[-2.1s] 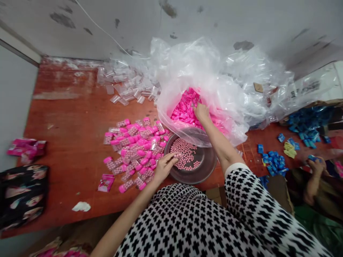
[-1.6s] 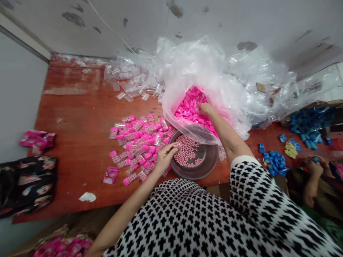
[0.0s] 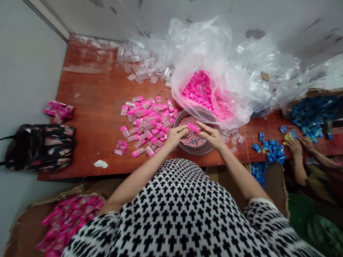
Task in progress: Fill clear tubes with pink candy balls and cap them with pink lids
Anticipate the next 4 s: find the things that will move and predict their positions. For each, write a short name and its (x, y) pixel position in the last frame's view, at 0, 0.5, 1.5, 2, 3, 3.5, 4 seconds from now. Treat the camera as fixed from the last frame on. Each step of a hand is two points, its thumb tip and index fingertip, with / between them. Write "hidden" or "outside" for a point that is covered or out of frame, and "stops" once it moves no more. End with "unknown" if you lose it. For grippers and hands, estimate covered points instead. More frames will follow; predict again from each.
clear plastic tube: (187, 128) (192, 134) hidden hidden hidden hidden hidden
clear plastic tube: hidden hidden hidden (223, 139) (187, 133) (193, 132) (194, 129)
left hand: (190, 131)/(191, 127) (191, 134)/(193, 131) (164, 119)/(161, 113) (185, 135)/(185, 130) (186, 135)/(188, 129) (192, 134)/(193, 130) (191, 130)/(193, 128)
right hand: (200, 134)/(195, 125) (198, 130)/(192, 128) (235, 147)/(238, 149) (219, 141)/(222, 135) (187, 139)/(186, 130) (195, 136)/(193, 129) (198, 133)/(197, 132)

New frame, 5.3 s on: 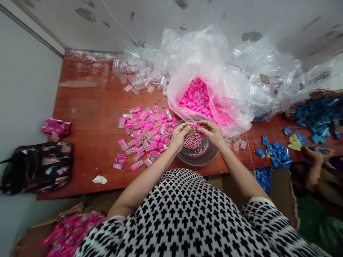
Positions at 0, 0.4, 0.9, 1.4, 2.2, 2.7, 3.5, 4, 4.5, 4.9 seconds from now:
clear plastic tube: (192, 128) (195, 139) (197, 149) (200, 152) (202, 157) (205, 154) hidden hidden hidden hidden
pink lid: (198, 126) (199, 136) (201, 149) (203, 150) (205, 156) (208, 151) hidden hidden hidden hidden
clear plastic tube: hidden hidden hidden hidden hidden hidden hidden (246, 144) (204, 139) (183, 146)
left hand: (192, 126)/(193, 125) (196, 141)/(197, 134) (197, 150)/(200, 147) (199, 152)/(201, 146) (202, 155)/(203, 151) (204, 151)/(205, 147) unknown
right hand: (198, 129)/(197, 124) (204, 139)/(199, 129) (202, 154)/(197, 148) (208, 156)/(203, 146) (205, 151)/(202, 152) (213, 144)/(204, 147) (234, 141)/(231, 141) (244, 145)/(247, 144) (203, 141)/(202, 141) (183, 150)/(180, 146)

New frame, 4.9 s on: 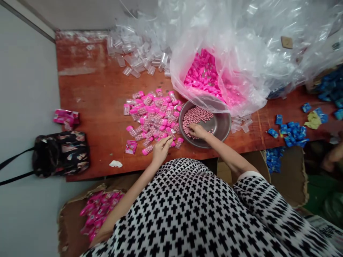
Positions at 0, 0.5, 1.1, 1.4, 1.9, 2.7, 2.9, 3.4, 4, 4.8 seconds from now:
clear plastic tube: (190, 129) (199, 125) (206, 124) (204, 121) (200, 114) (199, 116) (200, 115) (200, 117) (192, 111) (205, 102)
left hand: (172, 140)/(173, 137) (197, 128)/(198, 121) (206, 127)/(206, 123) (203, 123)/(204, 120) (199, 115)/(198, 113) (197, 116)/(197, 114) (198, 117)/(198, 114) (198, 116)/(199, 114) (192, 113)/(191, 111) (203, 102)/(202, 100)
right hand: (190, 133)/(187, 129) (200, 131)/(199, 123) (208, 130)/(206, 124) (205, 125)/(207, 121) (206, 118)/(206, 115) (206, 122)/(205, 120) (205, 122)/(204, 113) (205, 121)/(204, 120) (209, 78)/(207, 79) (212, 101)/(213, 92)

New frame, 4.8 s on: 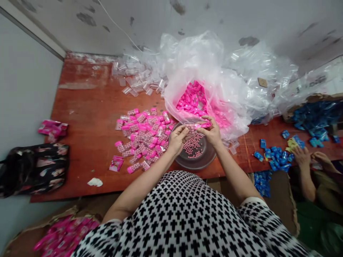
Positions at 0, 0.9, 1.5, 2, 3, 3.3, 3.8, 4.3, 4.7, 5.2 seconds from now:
clear plastic tube: (191, 129) (189, 151) (189, 153) (191, 155) (160, 130) hidden hidden hidden hidden hidden
pink lid: (205, 125) (192, 148) (192, 153) (195, 153) (164, 125) hidden hidden hidden hidden hidden
clear plastic tube: hidden hidden hidden hidden hidden (233, 150) (215, 147) (189, 144) (179, 145) (190, 146)
left hand: (189, 130)/(190, 126) (188, 151)/(191, 146) (190, 154)/(191, 149) (189, 156)/(191, 151) (163, 139)/(160, 132) (184, 144)/(183, 137) (194, 153)/(196, 148) (169, 160)/(171, 155) (166, 157)/(167, 150) (187, 149)/(189, 144)
right hand: (198, 128)/(199, 120) (194, 152)/(190, 145) (194, 158)/(191, 152) (196, 151)/(192, 150) (232, 150)/(233, 149) (232, 153)/(235, 149) (214, 151)/(215, 144) (189, 145)/(188, 143) (180, 150)/(180, 142) (191, 153)/(191, 141)

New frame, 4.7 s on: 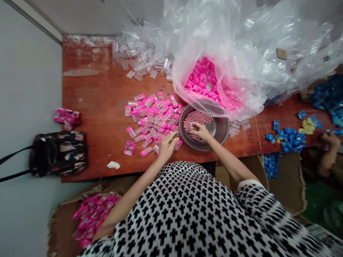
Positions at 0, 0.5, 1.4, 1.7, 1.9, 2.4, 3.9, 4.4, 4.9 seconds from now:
clear plastic tube: (189, 127) (202, 126) (195, 116) (194, 113) (192, 110) (200, 113) (210, 130) (212, 133) (215, 136)
pink lid: hidden hidden hidden hidden (206, 82) (209, 105) (215, 127) (216, 133) (218, 135)
left hand: (179, 138)/(179, 131) (200, 129)/(200, 124) (197, 117)/(197, 115) (194, 113)/(194, 112) (193, 111)/(193, 109) (200, 114)/(199, 112) (209, 131)/(205, 127) (212, 134)/(208, 130) (209, 135)/(206, 131)
right hand: (190, 132)/(190, 125) (204, 132)/(203, 121) (210, 104)/(209, 105) (205, 82)/(206, 84) (206, 83)/(206, 84) (205, 108)/(206, 103) (215, 129)/(213, 124) (216, 134)/(214, 131) (236, 136)/(224, 131)

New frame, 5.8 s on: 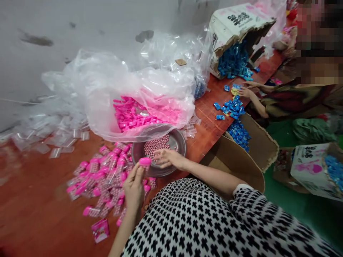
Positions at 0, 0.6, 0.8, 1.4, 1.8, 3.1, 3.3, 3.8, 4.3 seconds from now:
clear plastic tube: hidden hidden (199, 128) (167, 149) (153, 160) (143, 159) (139, 157) (133, 155) (132, 158)
right hand: (163, 149)/(158, 154) (201, 126)/(197, 124) (202, 128)/(201, 125) (167, 149)/(168, 149) (154, 164)/(150, 161) (146, 137)/(148, 137) (134, 113)/(134, 115) (124, 108)/(127, 109) (120, 107)/(121, 107)

